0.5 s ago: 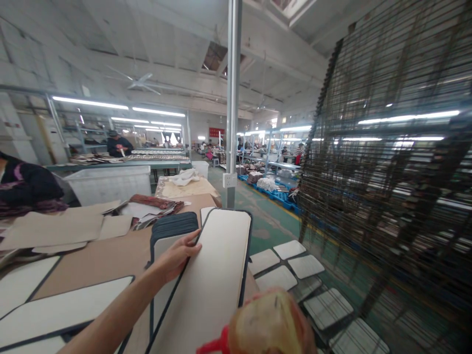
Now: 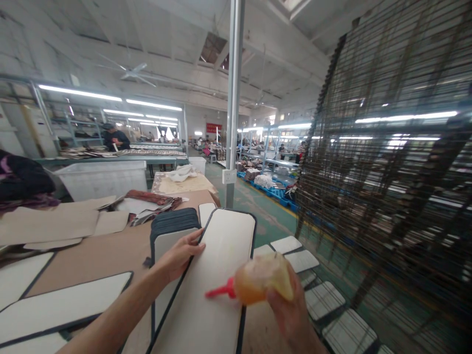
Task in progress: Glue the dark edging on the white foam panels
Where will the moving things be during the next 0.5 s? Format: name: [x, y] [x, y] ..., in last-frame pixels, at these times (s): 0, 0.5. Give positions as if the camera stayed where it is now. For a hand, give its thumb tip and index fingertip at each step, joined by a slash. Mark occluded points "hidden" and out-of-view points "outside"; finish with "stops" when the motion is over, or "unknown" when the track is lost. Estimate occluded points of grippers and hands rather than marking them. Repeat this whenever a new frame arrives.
glue squeeze bottle with red nozzle: [262, 290] [258, 268]

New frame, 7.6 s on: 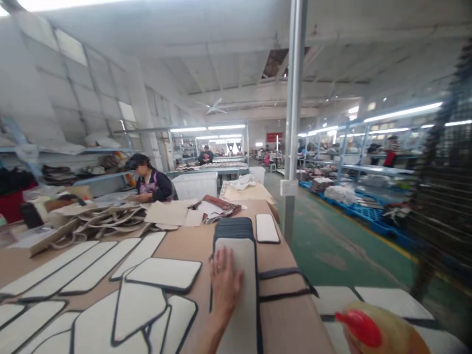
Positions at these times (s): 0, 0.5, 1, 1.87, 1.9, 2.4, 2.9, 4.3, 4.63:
glue squeeze bottle with red nozzle: hidden [278, 265] [282, 244] [261, 248] [260, 248] [245, 251] [252, 263] [246, 274] [249, 280]
white foam panel with dark edging: [237, 295] [234, 289] [237, 306] [149, 306] [149, 306] [137, 308] hidden [133, 320] [134, 316]
left hand: [239, 276]/[235, 257] [227, 280]/[212, 266] [216, 278]/[217, 274] [194, 278]/[187, 294] [194, 279]/[186, 295] [182, 285]/[166, 302] unknown

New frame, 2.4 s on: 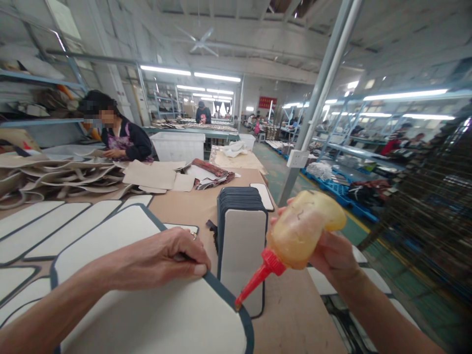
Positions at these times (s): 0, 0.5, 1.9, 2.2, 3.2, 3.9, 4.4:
glue squeeze bottle with red nozzle: [300, 231] [315, 248] [302, 258] [304, 265] [316, 270] [308, 250] [297, 256]
white foam panel with dark edging: [147, 300] hidden [142, 309] [142, 303] [172, 276] [189, 276] [186, 281]
right hand: [320, 229]/[292, 203] [334, 256]/[314, 210] [320, 264]/[300, 224] [318, 270]/[309, 227] [331, 282]/[339, 238] [319, 256]/[328, 234] [307, 260]/[311, 241]

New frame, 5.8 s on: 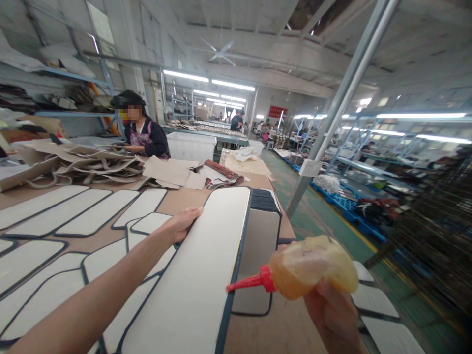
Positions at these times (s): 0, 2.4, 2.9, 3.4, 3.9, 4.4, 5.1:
glue squeeze bottle with red nozzle: [308, 268] [286, 278] [302, 267] [294, 266] [289, 276] [339, 242] [331, 227]
white foam panel with dark edging: [199, 275] hidden [238, 235] [242, 232] [225, 247] [199, 261] [179, 280]
right hand: [321, 274]/[311, 249] [309, 280]/[284, 259] [318, 271]/[309, 259] [314, 268]/[303, 254] [309, 277]/[293, 262] [362, 245]/[347, 226] [349, 229]/[335, 204]

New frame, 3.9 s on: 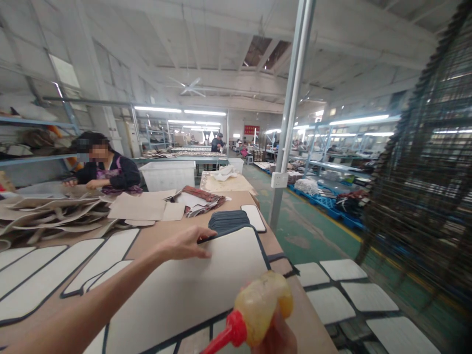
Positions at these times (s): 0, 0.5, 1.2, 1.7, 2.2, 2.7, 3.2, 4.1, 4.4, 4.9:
glue squeeze bottle with red nozzle: [260, 308] [297, 258] [281, 246] [282, 261] [283, 278] [280, 284] [279, 285] [292, 288] [292, 285] [281, 288]
white foam panel with dark edging: [192, 290] [156, 320] outside outside outside outside outside [156, 323] [163, 316] [161, 322]
left hand: [210, 257]/[222, 240] [173, 278]/[190, 252] [145, 312]/[182, 277] [137, 312]/[174, 276] [133, 312]/[171, 279] [126, 311]/[164, 276] [124, 302]/[158, 268] [152, 289]/[167, 258] [157, 289]/[172, 258] [161, 284]/[174, 255]
right hand: [278, 304]/[264, 289] [311, 258]/[303, 237] [290, 247]/[284, 220] [292, 266]/[282, 225] [295, 285]/[279, 238] [291, 293]/[277, 242] [290, 298]/[284, 245] [298, 296]/[310, 264] [296, 294]/[308, 262] [289, 298]/[300, 263]

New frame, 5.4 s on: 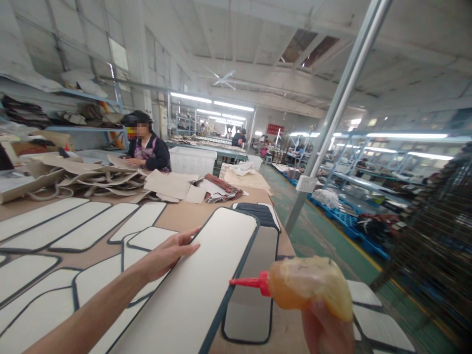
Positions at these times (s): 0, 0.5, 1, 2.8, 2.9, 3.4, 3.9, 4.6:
glue squeeze bottle with red nozzle: [306, 284] [301, 288] [295, 291] [339, 245] [339, 249] [337, 243] [337, 252] [306, 269]
white foam panel with dark edging: [195, 287] [190, 287] [187, 289] [193, 270] stops
left hand: [205, 246]/[207, 227] [204, 240]/[210, 227] [204, 236]/[208, 224] [175, 250]/[182, 231] [175, 251]/[183, 231] [179, 249]/[183, 232] [174, 253]/[181, 234] [188, 245]/[183, 226]
right hand: [313, 293]/[323, 263] [309, 292]/[311, 260] [303, 296]/[309, 264] [354, 251]/[359, 222] [352, 255]/[355, 225] [352, 249]/[353, 222] [351, 261]/[348, 226] [318, 280]/[319, 245]

